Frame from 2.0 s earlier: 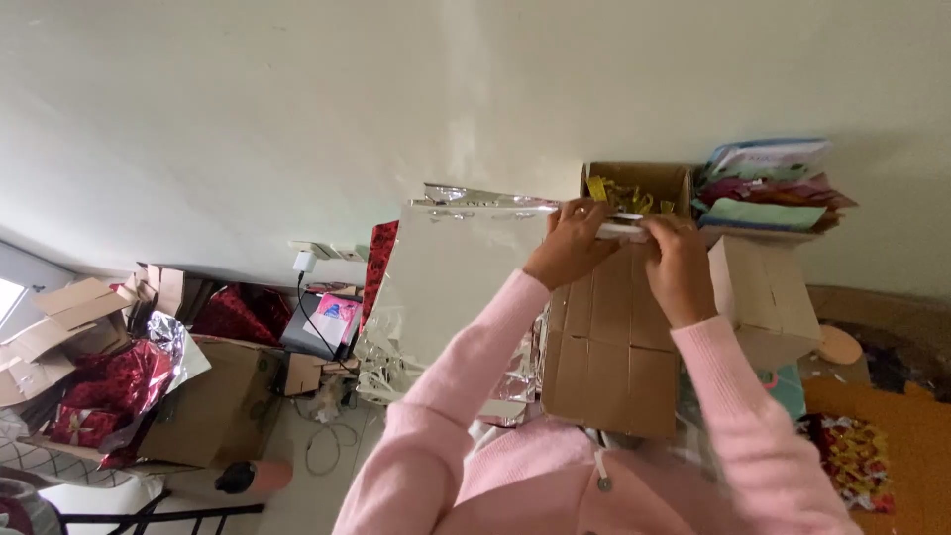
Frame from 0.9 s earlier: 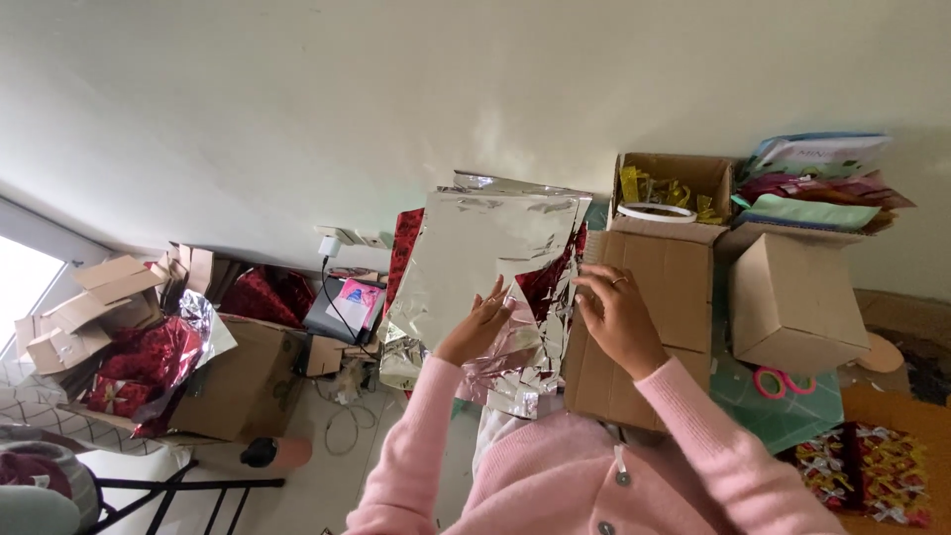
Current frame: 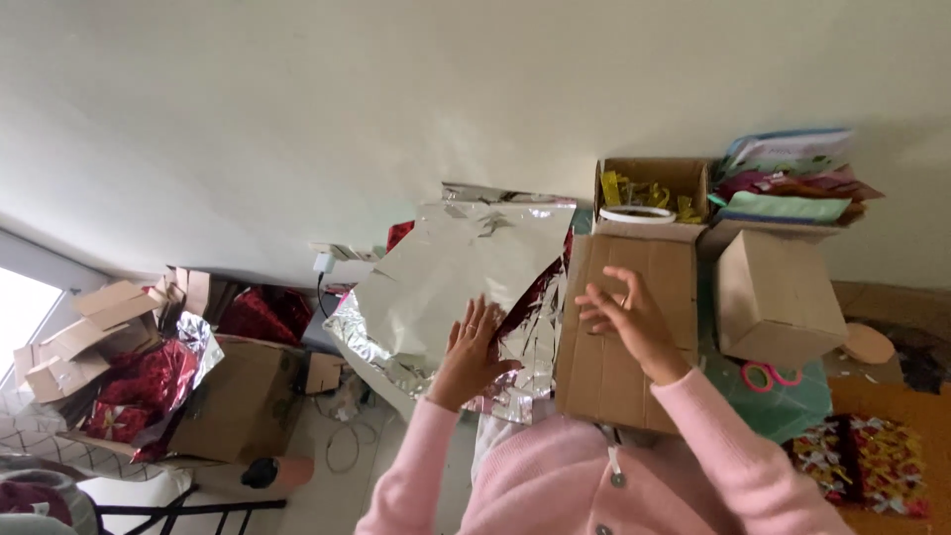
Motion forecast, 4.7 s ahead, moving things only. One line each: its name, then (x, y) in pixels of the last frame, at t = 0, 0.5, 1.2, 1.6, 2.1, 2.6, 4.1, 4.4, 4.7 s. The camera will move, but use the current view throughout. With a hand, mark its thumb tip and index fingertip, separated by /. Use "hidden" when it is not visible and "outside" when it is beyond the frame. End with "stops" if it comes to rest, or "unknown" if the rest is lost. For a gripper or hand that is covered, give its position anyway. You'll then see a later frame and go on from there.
red and silver foil wrapping sheet: (453, 297) (451, 306) (547, 309) (625, 342) (613, 337) (606, 333) (620, 402) stops
small closed cardboard box: (779, 297) (779, 297) (779, 297) (779, 297) (784, 287) (805, 294) (619, 319) stops
pink scissors: (768, 374) (768, 374) (768, 374) (768, 374) (768, 374) (768, 374) hidden hidden (738, 333)
left hand: (527, 370)/(495, 306) (506, 344)/(495, 317) (553, 385)/(565, 384) (517, 346)/(509, 320) (501, 338)/(478, 323) (489, 330)/(485, 325) (542, 298)/(541, 295) (545, 300)/(549, 301) (545, 301)/(549, 304)
right hand: (593, 283)/(610, 268) (583, 296)/(590, 284) (665, 273)/(675, 263) (715, 342)/(750, 305) (742, 321)/(806, 293) (768, 322)/(846, 304) (694, 317)/(721, 311) (689, 316)/(700, 316) (708, 352)/(733, 306)

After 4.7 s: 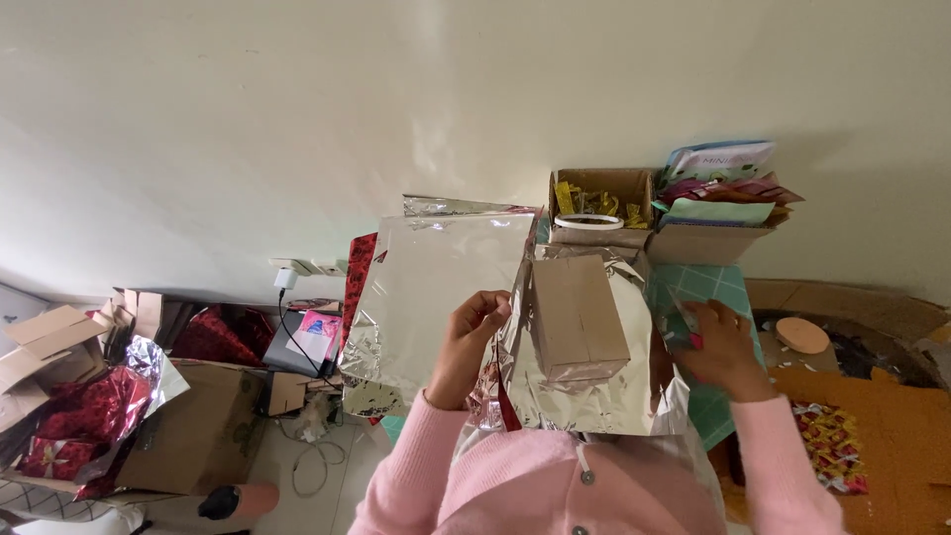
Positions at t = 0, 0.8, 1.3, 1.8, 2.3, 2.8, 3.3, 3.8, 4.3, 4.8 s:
red and silver foil wrapping sheet: (580, 398) (578, 399) (577, 398) (583, 400) (580, 401) (582, 319) (717, 343) (711, 332) stops
small closed cardboard box: (578, 320) (578, 320) (578, 320) (578, 320) (578, 320) (605, 329) (752, 335) stops
pink scissors: (691, 330) (641, 230) (609, 205) (621, 212) stops
wide clear tape roll: hidden (616, 229) (587, 222) stops
left hand: (508, 305)/(512, 308) (496, 304)/(498, 306) (495, 306)/(499, 309) (491, 301)/(494, 304) (513, 304)/(515, 304) (592, 334)/(577, 299) (731, 359)/(727, 306) (709, 340)/(717, 306) (597, 327)/(608, 304) (573, 423)/(534, 330)
right hand: (665, 349)/(686, 305) (602, 260)/(621, 209) (590, 222)/(593, 199) (636, 318)/(672, 301) (638, 302)/(648, 312) (609, 343)/(620, 297) (743, 350)/(767, 305) (731, 341)/(760, 303) (639, 367)/(643, 329) (599, 393)/(626, 337)

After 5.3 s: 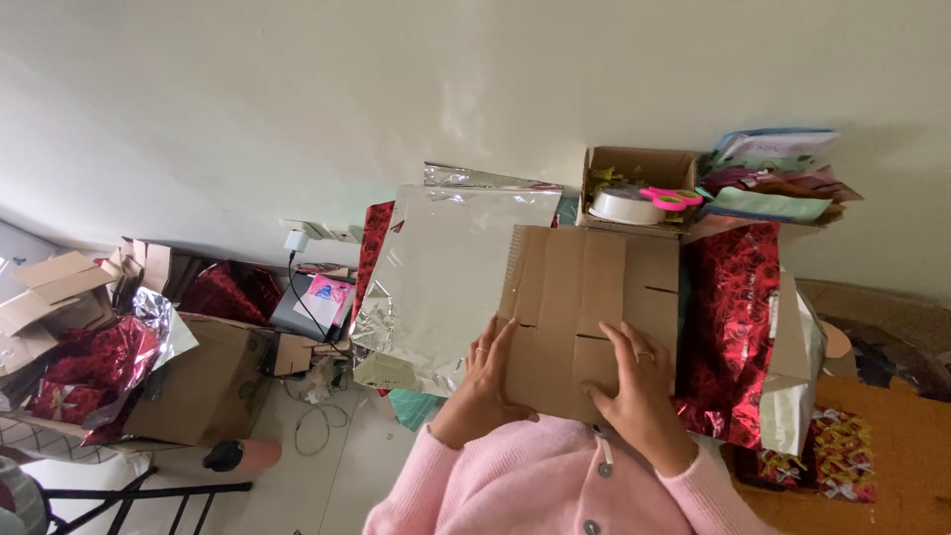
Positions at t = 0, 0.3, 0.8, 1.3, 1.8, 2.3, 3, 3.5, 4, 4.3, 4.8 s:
flattened cardboard box: (565, 320) (495, 296) (451, 255) (453, 262) (437, 310) stops
flattened cardboard box: (651, 297) (651, 297) (651, 297) (651, 297) (606, 308) (586, 310) (444, 247) (452, 243) stops
flattened cardboard box: hidden hidden hidden hidden hidden (611, 305) (611, 305) (611, 305) (611, 305) (610, 309) (572, 307)
left hand: (541, 418)/(513, 320) (487, 390)/(454, 297) (427, 323)/(412, 244) (436, 323)/(411, 249) (580, 391)/(548, 290) (544, 393)/(525, 296) (425, 310)/(397, 237) (426, 301)/(404, 240) (557, 373)/(531, 283) (578, 379)/(552, 293) (535, 384)/(510, 292)
right hand: (585, 388)/(602, 328) (528, 352)/(530, 297) (469, 290)/(482, 258) (488, 294)/(500, 260) (603, 342)/(648, 303) (596, 351)/(627, 308) (477, 281)/(486, 245) (483, 274)/(494, 238) (597, 327)/(628, 283) (609, 349)/(644, 300) (576, 354)/(603, 310)

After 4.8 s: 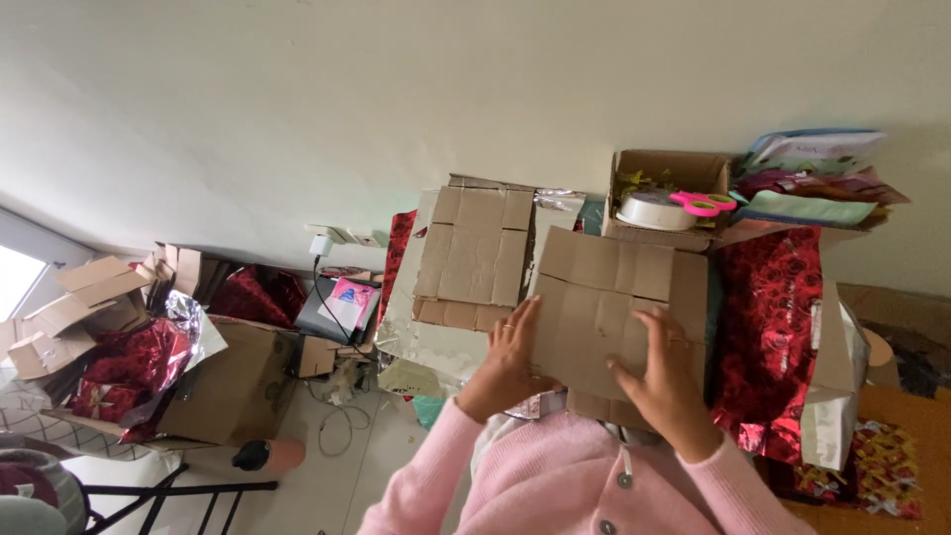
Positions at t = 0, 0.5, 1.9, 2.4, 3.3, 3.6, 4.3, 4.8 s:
flattened cardboard box: (600, 314) (486, 261) (476, 245) stops
flattened cardboard box: (689, 305) (689, 305) (689, 305) (689, 305) (649, 313) (645, 312) (640, 320) (524, 285)
left hand: (561, 391)/(536, 299) (458, 331)/(435, 252) (450, 304)/(429, 236) (615, 408)/(599, 301) (613, 412)/(601, 309) (613, 412)/(599, 309) (618, 410)/(603, 319) (517, 374)/(498, 287)
right hand: (604, 362)/(632, 317) (507, 315)/(513, 269) (507, 289)/(509, 251) (613, 394)/(646, 314) (615, 404)/(647, 318) (619, 408)/(648, 323) (613, 416)/(653, 325) (519, 368)/(542, 300)

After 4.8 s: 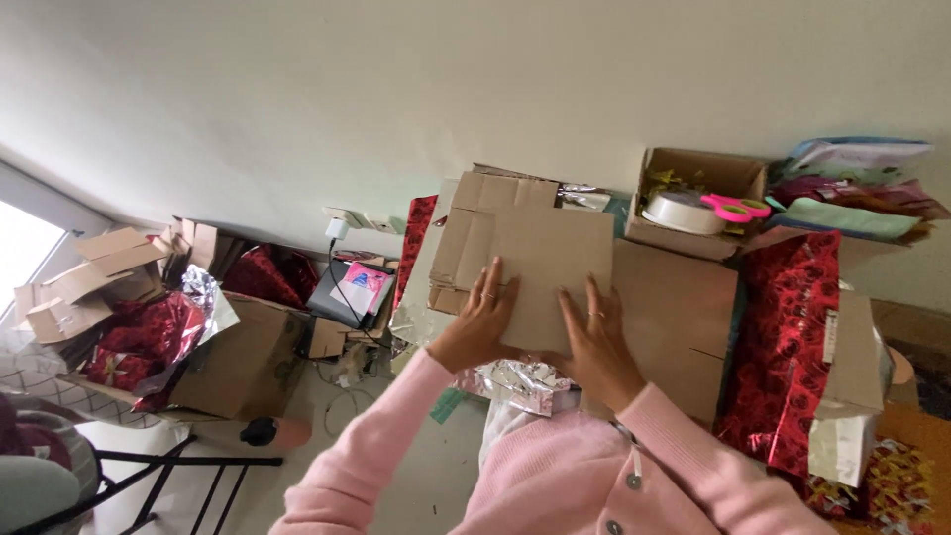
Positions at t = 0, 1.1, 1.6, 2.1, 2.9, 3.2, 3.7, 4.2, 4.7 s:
flattened cardboard box: (550, 281) (500, 235) (494, 236) (494, 236) hidden hidden hidden hidden hidden
flattened cardboard box: (672, 327) (672, 327) (672, 327) (661, 325) (514, 261) (492, 238) (498, 232) stops
left hand: (531, 370)/(518, 280) (475, 302)/(471, 228) (572, 373)/(570, 284) (619, 405)/(610, 300) (482, 349)/(464, 258) (461, 308)/(444, 224) (465, 293)/(451, 214) (466, 293)/(448, 214) (602, 407)/(605, 299)
right hand: (534, 364)/(561, 297) (484, 296)/(506, 243) (595, 348)/(649, 294) (633, 374)/(703, 313) (509, 351)/(535, 274) (485, 304)/(510, 242) (503, 301)/(514, 238) (509, 302)/(512, 239) (625, 372)/(677, 312)

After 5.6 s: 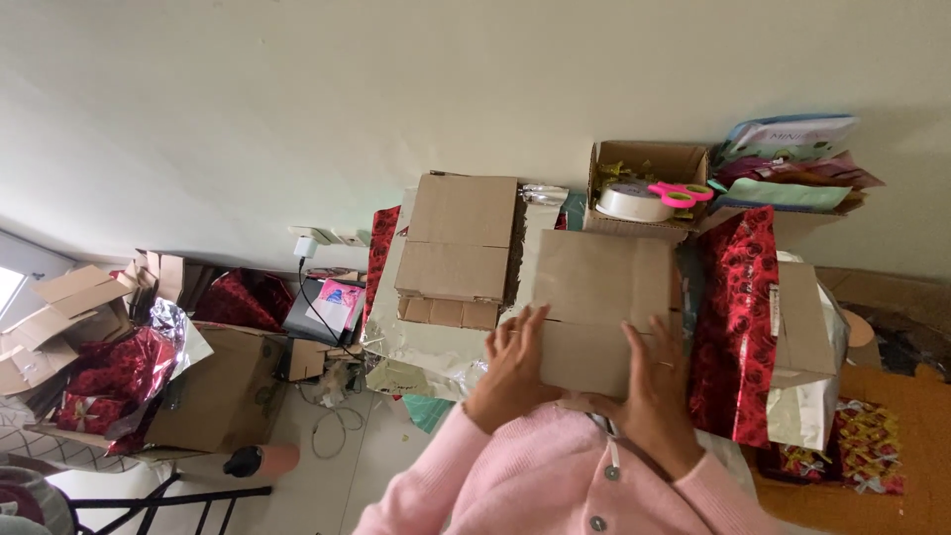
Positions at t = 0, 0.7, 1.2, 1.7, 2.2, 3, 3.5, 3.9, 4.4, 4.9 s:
flattened cardboard box: (602, 312) (459, 241) (459, 236) (449, 238) (449, 238) (449, 238) (449, 238) (449, 238) (449, 238) hidden
flattened cardboard box: hidden (622, 322) (622, 322) (622, 322) (620, 328) (574, 337) (568, 353) (568, 347) (547, 311) (461, 259)
left hand: (579, 402)/(544, 306) (434, 309)/(419, 250) (441, 304)/(420, 244) (589, 410)/(577, 316) (602, 424)/(586, 323) (534, 422)/(511, 329) (549, 447)/(525, 343) (555, 450)/(525, 353) (517, 414)/(487, 322) (438, 342)/(419, 261)
right hand: (577, 401)/(627, 325) (458, 306)/(477, 264) (473, 303)/(478, 249) (599, 371)/(637, 293) (612, 380)/(649, 310) (574, 406)/(601, 337) (585, 397)/(608, 334) (588, 404)/(613, 344) (564, 393)/(598, 320) (477, 324)/(493, 265)

